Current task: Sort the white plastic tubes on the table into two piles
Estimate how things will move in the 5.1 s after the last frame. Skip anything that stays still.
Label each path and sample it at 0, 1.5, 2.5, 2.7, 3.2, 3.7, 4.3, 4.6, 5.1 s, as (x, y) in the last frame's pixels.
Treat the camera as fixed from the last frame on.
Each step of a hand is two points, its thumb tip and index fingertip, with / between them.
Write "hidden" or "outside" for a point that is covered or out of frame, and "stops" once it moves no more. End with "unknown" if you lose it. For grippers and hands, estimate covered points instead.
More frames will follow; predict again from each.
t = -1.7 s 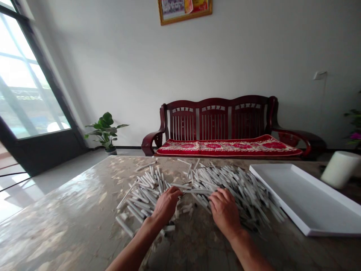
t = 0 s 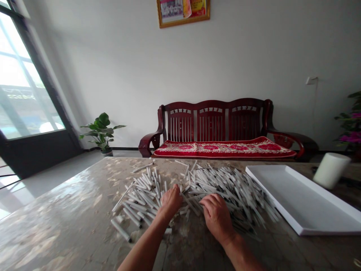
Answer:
white plastic tube: (187, 200) (205, 196) (206, 195) (206, 195) (207, 194) (208, 195) (211, 196) (211, 195) (231, 186)
left hand: (177, 196)/(178, 193) (197, 201)/(202, 199) (197, 201)/(202, 199) (196, 202)/(202, 199) (196, 200)/(202, 199) (197, 202)/(204, 199) (200, 202)/(206, 201) (200, 202)/(206, 201) (194, 197)/(198, 193)
right hand: (207, 204)/(198, 203) (213, 192)/(211, 192) (213, 190)/(213, 195) (213, 193)/(211, 190) (218, 190)/(215, 188) (215, 192)/(213, 194) (221, 190)/(218, 193) (221, 190)/(219, 193) (247, 185)/(244, 185)

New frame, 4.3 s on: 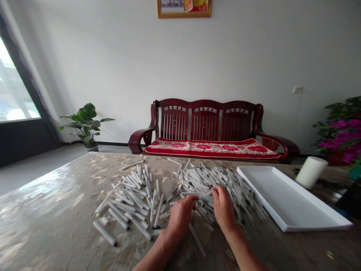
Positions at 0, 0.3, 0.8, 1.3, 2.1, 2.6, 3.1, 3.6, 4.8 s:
white plastic tube: (204, 195) (204, 195) (223, 186) hidden hidden hidden hidden hidden hidden
left hand: (193, 201)/(199, 200) (192, 202)/(198, 200) (187, 196)/(191, 193) (162, 195)/(162, 192) (177, 204)/(182, 193) (195, 214)/(198, 215) outside/(253, 268) (225, 222)/(225, 201) (200, 218)/(205, 215)
right hand: (214, 190)/(211, 192) (214, 190)/(212, 192) (239, 184)/(236, 185) (177, 241)/(171, 223) (199, 202)/(192, 198) (211, 182)/(205, 182) (223, 172)/(219, 173) (240, 157)/(236, 158) (212, 209)/(205, 195)

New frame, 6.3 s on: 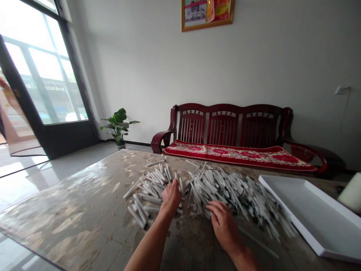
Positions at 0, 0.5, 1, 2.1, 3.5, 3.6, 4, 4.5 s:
white plastic tube: (175, 179) (218, 198) (215, 198) (213, 194) stops
left hand: (174, 188)/(177, 185) (208, 203)/(210, 201) (204, 199)/(205, 194) (200, 190)/(198, 195) (200, 189)/(198, 195) (199, 188)/(197, 194) (200, 190)/(198, 195) (198, 188)/(196, 194)
right hand: (214, 212)/(205, 209) (234, 194)/(229, 197) (229, 195)/(228, 199) (231, 194)/(229, 193) (230, 195)/(228, 196) (232, 195)/(230, 193) (232, 195)/(229, 195) (237, 194)/(235, 195)

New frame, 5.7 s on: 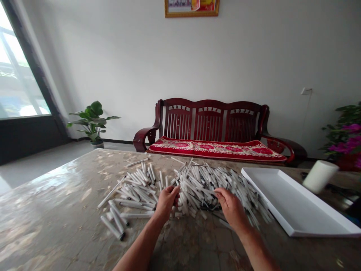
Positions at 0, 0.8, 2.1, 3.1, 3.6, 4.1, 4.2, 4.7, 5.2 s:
white plastic tube: hidden hidden (201, 196) (202, 196) (203, 195) (204, 193) (204, 192) (204, 195) (227, 186)
left hand: (182, 185)/(179, 194) (164, 192)/(159, 193) (190, 197)/(192, 199) (191, 198)/(193, 200) (192, 197)/(193, 199) (191, 197)/(193, 200) (190, 196)/(192, 199) (192, 197)/(193, 200) (187, 194)/(189, 196)
right hand: (216, 193)/(212, 193) (214, 197)/(209, 195) (214, 194)/(213, 194) (213, 193)/(212, 197) (213, 193)/(212, 193) (217, 191)/(214, 192) (218, 191)/(216, 190) (214, 193)/(214, 192) (238, 186)/(237, 185)

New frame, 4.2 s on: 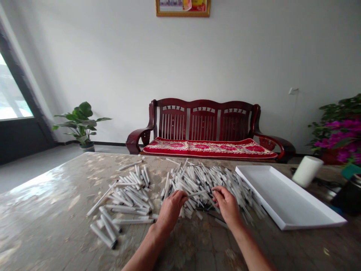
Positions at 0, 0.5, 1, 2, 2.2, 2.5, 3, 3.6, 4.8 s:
white plastic tube: (199, 193) (199, 195) (222, 185) (206, 186) hidden hidden hidden hidden hidden
left hand: (186, 198)/(187, 200) (188, 199)/(189, 201) (183, 195)/(184, 197) (182, 192)/(183, 187) (174, 191)/(175, 188) (143, 204)/(153, 199) (156, 203)/(161, 201) (169, 185)/(169, 183) (152, 210)/(158, 207)
right hand: (213, 191)/(211, 190) (209, 193)/(209, 192) (232, 185)/(232, 184) (217, 189)/(214, 186) (220, 190)/(219, 182) (211, 196)/(205, 194) (208, 198)/(201, 197) (205, 199)/(199, 198) (209, 199)/(202, 196)

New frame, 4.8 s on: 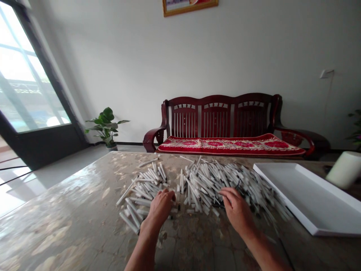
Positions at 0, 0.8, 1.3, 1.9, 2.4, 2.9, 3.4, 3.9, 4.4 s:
white plastic tube: hidden (195, 192) (206, 192) (210, 189) stops
left hand: (170, 203)/(175, 202) (182, 181)/(182, 182) (195, 186)/(191, 188) (200, 188)/(195, 191) stops
right hand: (226, 196)/(218, 193) (215, 198)/(210, 206) (220, 193)/(219, 202) (229, 189)/(225, 189) (228, 188)/(226, 191) (228, 188)/(226, 193) (226, 189)/(224, 190) (227, 190)/(223, 185) (230, 189)/(226, 185)

